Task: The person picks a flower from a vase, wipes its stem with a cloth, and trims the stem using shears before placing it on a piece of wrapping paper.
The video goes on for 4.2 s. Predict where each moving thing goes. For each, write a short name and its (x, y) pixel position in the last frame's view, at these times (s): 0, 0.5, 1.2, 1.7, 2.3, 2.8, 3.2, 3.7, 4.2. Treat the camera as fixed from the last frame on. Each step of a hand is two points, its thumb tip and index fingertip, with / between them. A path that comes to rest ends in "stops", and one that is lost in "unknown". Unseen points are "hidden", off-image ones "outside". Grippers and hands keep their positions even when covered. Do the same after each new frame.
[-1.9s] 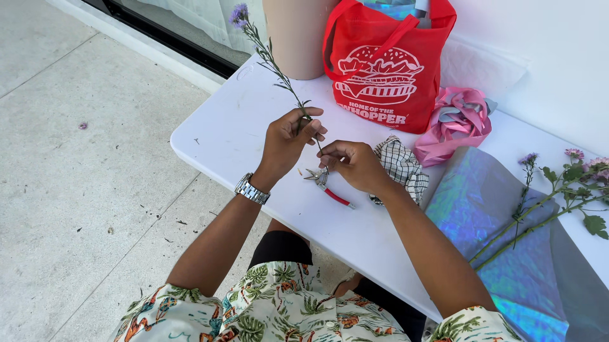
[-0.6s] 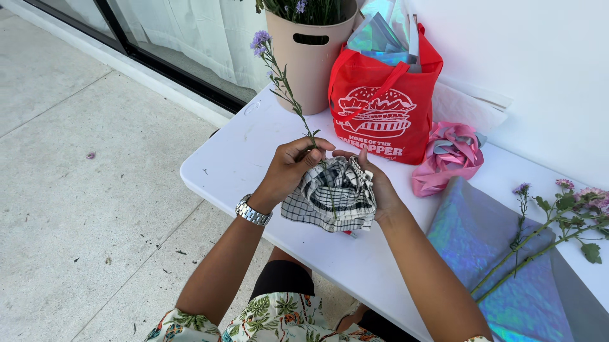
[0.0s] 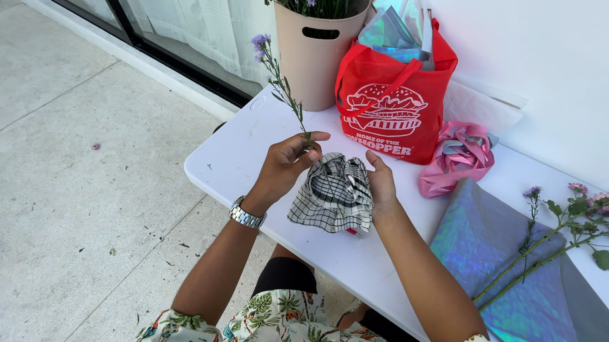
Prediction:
purple flower stem: (293, 106) (311, 115) (285, 108) (289, 105) (277, 116) (256, 116) (204, 134) (198, 144) (196, 143)
black and white checkered cloth: (333, 194) (334, 204) (338, 210) (331, 205) (399, 171) (400, 184) stops
red-handled shears: (351, 231) (351, 231) (351, 231) (351, 231) (351, 231) (329, 205) (323, 198) (308, 201) (310, 201)
left hand: (318, 151)/(326, 136) (330, 163)/(339, 150) (317, 151)/(319, 128) (319, 152)/(320, 128) (308, 151)/(306, 130) (285, 144)/(282, 124) (249, 146)/(240, 129) (241, 153)/(232, 138) (242, 152)/(231, 137)
right hand: (361, 166)/(366, 156) (339, 173)/(323, 171) (343, 185)/(330, 183) (331, 185)/(322, 177) (394, 157)/(421, 141) (333, 218)/(342, 191) (335, 203)/(320, 201) (319, 206)/(305, 207) (317, 207)/(304, 205)

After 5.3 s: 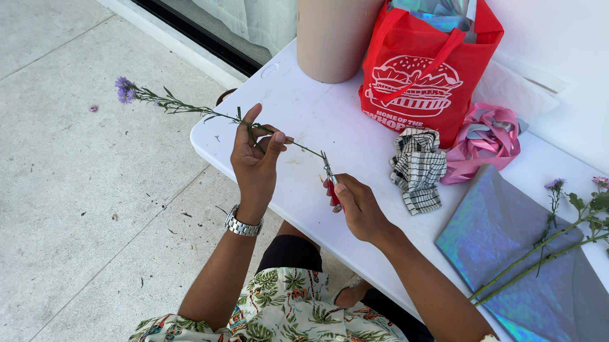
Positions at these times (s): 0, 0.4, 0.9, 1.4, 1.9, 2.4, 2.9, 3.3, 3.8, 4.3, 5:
purple flower stem: (217, 114) (217, 113) (206, 120) (245, 122) (429, 149) (575, 213) (542, 202) (549, 206) (552, 209) (567, 209) (556, 212)
left hand: (278, 135)/(255, 109) (280, 135)/(257, 110) (272, 135)/(249, 114) (307, 146)/(292, 123) (459, 230)/(466, 198) (546, 244)/(555, 219) (534, 229)/(526, 214) (544, 229)/(541, 215) (540, 221)/(538, 213) (554, 223)/(548, 215) (535, 225)/(529, 219)
right hand: (339, 187)/(325, 186) (340, 186)/(328, 188) (330, 178)/(333, 178) (337, 190)/(348, 167) (448, 250)/(446, 243) (547, 265)/(551, 269) (543, 256)/(535, 251) (561, 252)/(555, 259) (535, 229)/(534, 244) (554, 229)/(549, 241) (547, 230)/(541, 243)

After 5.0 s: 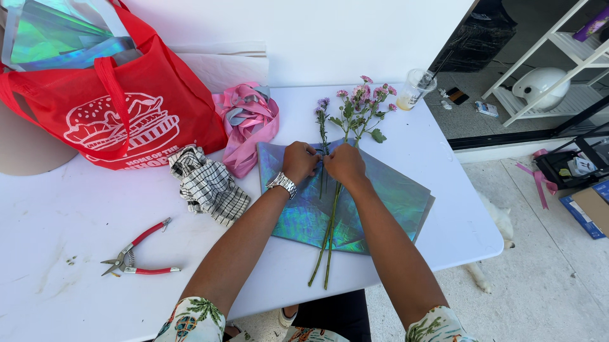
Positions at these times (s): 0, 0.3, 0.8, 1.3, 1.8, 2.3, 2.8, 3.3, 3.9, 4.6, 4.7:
purple flower stem: (324, 138) (328, 139) (325, 139) (297, 147) stops
left hand: (319, 157)/(315, 155) (325, 161)/(320, 159) (311, 146)/(312, 139) (186, 230)/(193, 220) outside outside outside outside outside outside outside
right hand: (326, 156)/(330, 167) (329, 154)/(332, 164) (323, 153)/(331, 165) (219, 219)/(212, 219) outside outside outside outside outside outside outside

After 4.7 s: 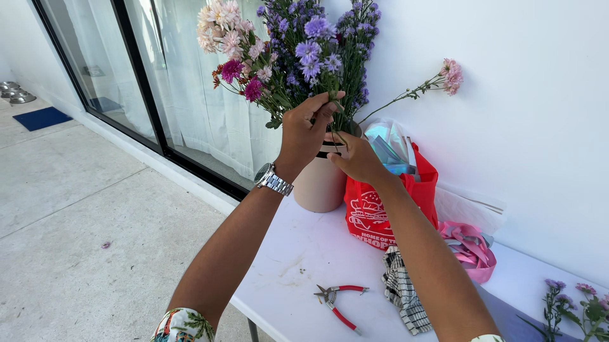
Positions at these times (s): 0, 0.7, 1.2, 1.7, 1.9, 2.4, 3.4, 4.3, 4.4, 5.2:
purple flower stem: (325, 93) (320, 107) (333, 182) (310, 215) (301, 220) (297, 224) (297, 228) (292, 230) (294, 230) (296, 227)
red-handled shears: (334, 298) (334, 298) (334, 298) (334, 298) (334, 298) (351, 291) (336, 293) (343, 289) (342, 287) (340, 293)
left hand: (329, 101)/(337, 89) (322, 118)/(328, 107) (336, 216)/(325, 200) (324, 243)/(324, 239) (313, 250)/(314, 246) (307, 256)/(307, 251) (315, 256)/(314, 253) (308, 258)/(307, 255) (309, 259)/(310, 256) (315, 257)/(314, 254)
right hand: (331, 149)/(330, 126) (337, 182)/(335, 171) (350, 249)/(345, 246) (359, 273)/(357, 272) (337, 326)/(348, 285) (354, 306)/(354, 293) (341, 302)/(337, 297) (356, 290)/(339, 304) (354, 288)/(338, 303) (346, 294)/(339, 299)

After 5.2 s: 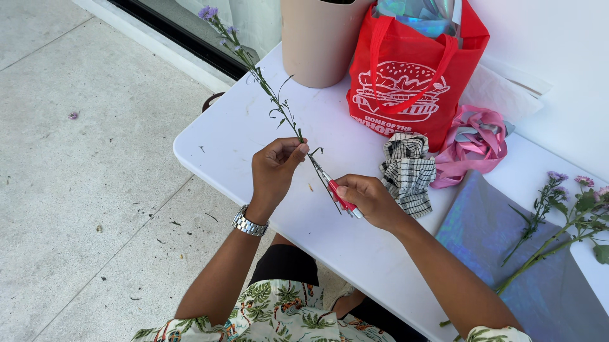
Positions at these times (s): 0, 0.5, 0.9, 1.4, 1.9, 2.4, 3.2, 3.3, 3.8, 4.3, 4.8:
purple flower stem: (281, 109) (258, 110) (181, 152) (191, 158) (190, 158) (185, 165) (298, 149) (306, 154) (223, 160) (192, 136) (315, 125)
black and white checkered cloth: (407, 172) (407, 172) (407, 172) (407, 172) (407, 172) (407, 172) (404, 181) (393, 196) (295, 219) (294, 205) (395, 201)
red-handled shears: (333, 187) (348, 172) (349, 188) (329, 188) (330, 185) (331, 179) (341, 181) stops
left hand: (306, 146)/(305, 142) (290, 145)/(290, 141) (225, 156)/(225, 156) (223, 161)/(222, 160) (224, 161)/(223, 160) (223, 167)/(222, 167) (316, 171)/(316, 169) (322, 179)/(321, 172) (245, 182)/(244, 172) (220, 156)/(220, 148) (337, 161)/(337, 153)
right hand: (339, 187)/(330, 191) (359, 174)/(338, 180) (353, 186)/(342, 207) (329, 184)/(325, 206) (330, 184)/(331, 205) (326, 189)/(342, 173) (424, 160)/(420, 150) (382, 194)/(370, 186) (290, 216)/(282, 212) (290, 208)/(251, 181) (382, 182)/(358, 172)

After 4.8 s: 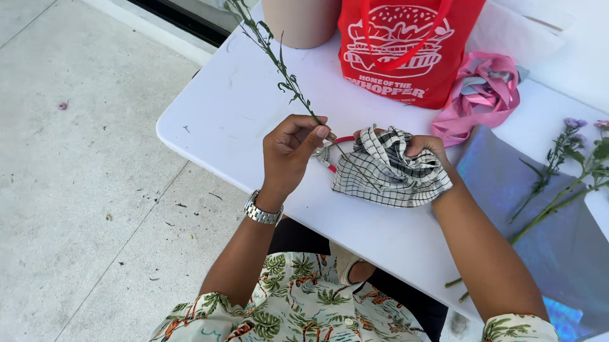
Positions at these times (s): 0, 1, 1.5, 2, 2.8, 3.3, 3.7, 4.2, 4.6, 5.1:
purple flower stem: (297, 93) (538, 150) (569, 165) (545, 183) (519, 185) (547, 195) (532, 190) (538, 193) (537, 190) (543, 169)
left hand: (325, 131)/(325, 122) (521, 196)/(522, 192) (552, 182)/(553, 178) (536, 186)/(532, 180) (519, 184)/(518, 179) (537, 197)/(540, 192) (527, 192)/(529, 182) (531, 191)/(531, 184) (528, 194)/(526, 188) (541, 172)/(543, 163)
right hand: (375, 150)/(351, 141) (537, 222)/(521, 219) (537, 201)/(522, 215) (540, 203)/(530, 216) (526, 197)/(520, 209) (547, 204)/(534, 220) (534, 203)/(521, 214) (547, 200)/(532, 212) (545, 200)/(539, 211) (539, 200)/(527, 212)

